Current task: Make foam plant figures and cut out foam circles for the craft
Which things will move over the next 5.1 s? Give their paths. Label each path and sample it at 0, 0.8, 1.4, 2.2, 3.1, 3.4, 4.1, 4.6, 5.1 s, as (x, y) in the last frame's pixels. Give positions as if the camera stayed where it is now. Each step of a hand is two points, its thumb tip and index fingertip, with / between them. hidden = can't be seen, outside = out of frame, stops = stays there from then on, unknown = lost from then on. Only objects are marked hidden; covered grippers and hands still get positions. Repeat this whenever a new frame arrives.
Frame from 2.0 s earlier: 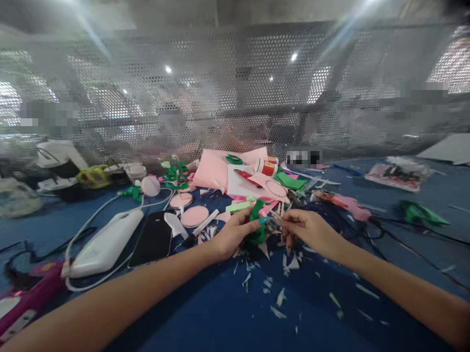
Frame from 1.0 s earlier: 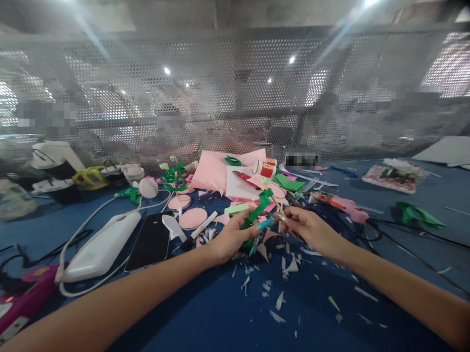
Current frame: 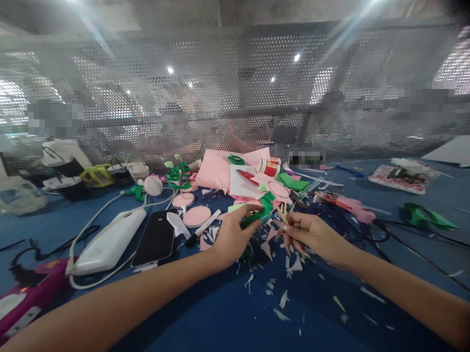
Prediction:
green foam spiral plant on a wooden stick: (267, 206) (272, 204) (272, 201) (273, 203) (274, 206) (281, 206) stops
left hand: (262, 221)/(263, 209) (271, 225)/(265, 224) (262, 216)/(270, 211) (266, 217)/(266, 222) (271, 221)/(269, 227) (274, 226)/(270, 227) (275, 230)/(272, 229) stops
right hand: (278, 223)/(287, 235) (279, 220)/(287, 228) (280, 218)/(283, 229) (279, 218)/(289, 229) (287, 207)/(283, 222) (281, 216)/(288, 224) (282, 220)/(289, 224) (288, 211)/(287, 223) (284, 213)/(289, 223)

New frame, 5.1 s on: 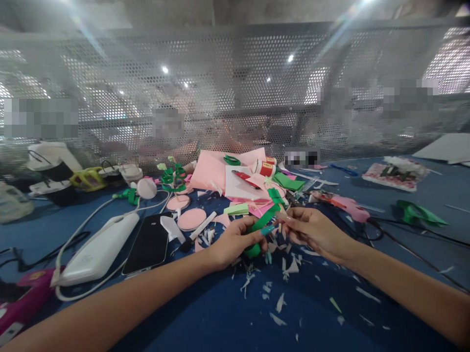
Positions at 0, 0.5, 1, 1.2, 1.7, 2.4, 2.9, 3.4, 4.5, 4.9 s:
green foam spiral plant on a wooden stick: (274, 208) (275, 210) (269, 212) (274, 210) (271, 203) (276, 202) (274, 204) (269, 207) (261, 220) (259, 220)
left hand: (271, 233)/(269, 234) (273, 235)/(271, 237) (272, 234)/(269, 224) (272, 234)/(269, 222) (269, 228)/(266, 215) (271, 235)/(270, 231) (271, 231)/(269, 230) (266, 228)/(265, 224) (273, 240)/(268, 227) (271, 238)/(263, 226)
right hand: (280, 216)/(285, 226) (277, 224)/(291, 228) (276, 221)/(283, 232) (278, 221)/(289, 227) (282, 208)/(282, 224) (285, 207)/(288, 218) (279, 218)/(285, 223) (278, 219)/(281, 230) (271, 237)/(282, 230) (267, 240)/(281, 234)

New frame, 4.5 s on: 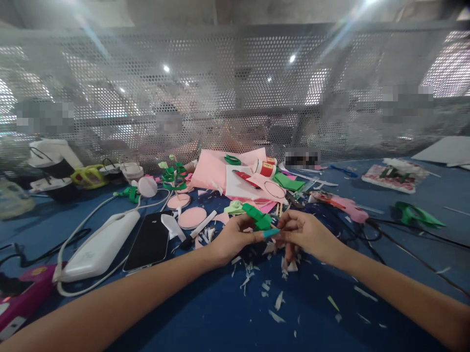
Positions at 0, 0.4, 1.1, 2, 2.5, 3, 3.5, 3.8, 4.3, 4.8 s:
green foam spiral plant on a wooden stick: (261, 219) (259, 219) (252, 222) (257, 214) (252, 211) (251, 212) (255, 209) (248, 203) (238, 200) (240, 205)
left hand: (273, 239)/(268, 225) (271, 236)/(263, 225) (267, 229)/(263, 205) (266, 232)/(261, 210) (264, 225)/(263, 205) (261, 220)/(258, 204) (254, 208)/(250, 196) (250, 203)/(248, 193) (232, 185)/(244, 177) (241, 193)/(243, 186)
right hand: (271, 235)/(281, 229) (267, 239)/(281, 233) (264, 246)/(273, 244) (270, 227)/(273, 242) (269, 232)/(271, 235) (266, 239)/(269, 236) (263, 235)/(270, 231) (248, 229)/(251, 224) (241, 219)/(244, 221) (241, 224)/(246, 223)

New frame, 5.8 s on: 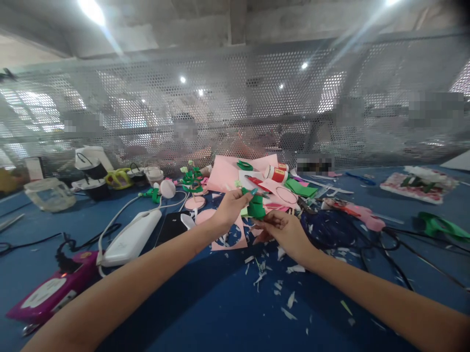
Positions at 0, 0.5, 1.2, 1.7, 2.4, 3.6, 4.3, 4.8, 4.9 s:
left hand: (259, 192)/(260, 197) (250, 211)/(261, 187) (257, 207)/(261, 193) (261, 204)/(262, 192) (267, 199)/(263, 191) (261, 197)/(253, 189) (267, 206)/(265, 188) (265, 205)/(261, 189) (265, 203)/(260, 188)
right hand: (257, 224)/(260, 224) (257, 224)/(254, 228) (258, 227)/(259, 226) (260, 223)/(261, 224) (262, 218)/(265, 221) (260, 219)/(265, 220) (264, 214)/(265, 217) stops

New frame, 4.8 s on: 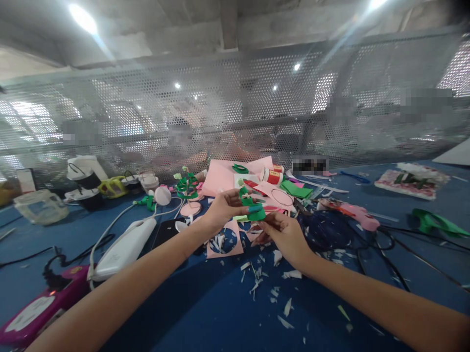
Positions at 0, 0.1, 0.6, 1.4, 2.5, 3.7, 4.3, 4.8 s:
left hand: (257, 211)/(254, 194) (257, 209)/(253, 194) (257, 208)/(251, 195) (259, 207)/(257, 200) (261, 219)/(260, 200) (264, 219)/(263, 207) (255, 206)/(257, 203) (243, 195)/(246, 193)
right hand: (257, 222)/(258, 224) (258, 221)/(257, 224) (256, 225)/(254, 224) (254, 227)/(256, 227) (255, 228)/(257, 224) (253, 230)/(257, 228) (258, 220)/(258, 221) (259, 219)/(259, 222)

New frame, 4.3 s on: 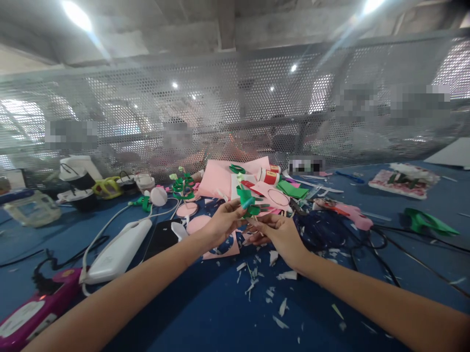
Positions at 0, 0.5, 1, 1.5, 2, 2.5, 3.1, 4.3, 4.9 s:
left hand: (250, 207)/(252, 204) (239, 196)/(242, 193) (247, 202)/(246, 187) (240, 192)/(239, 188) (245, 199)/(241, 187) (244, 197)/(243, 190) (234, 186)/(234, 178) (246, 199)/(245, 189) (244, 196)/(243, 193)
right hand: (253, 221)/(254, 222) (255, 220)/(255, 223) (251, 225)/(255, 226) (246, 226)/(243, 230) (246, 227)/(247, 230) (246, 228)/(250, 231) (246, 229)/(244, 233) stops

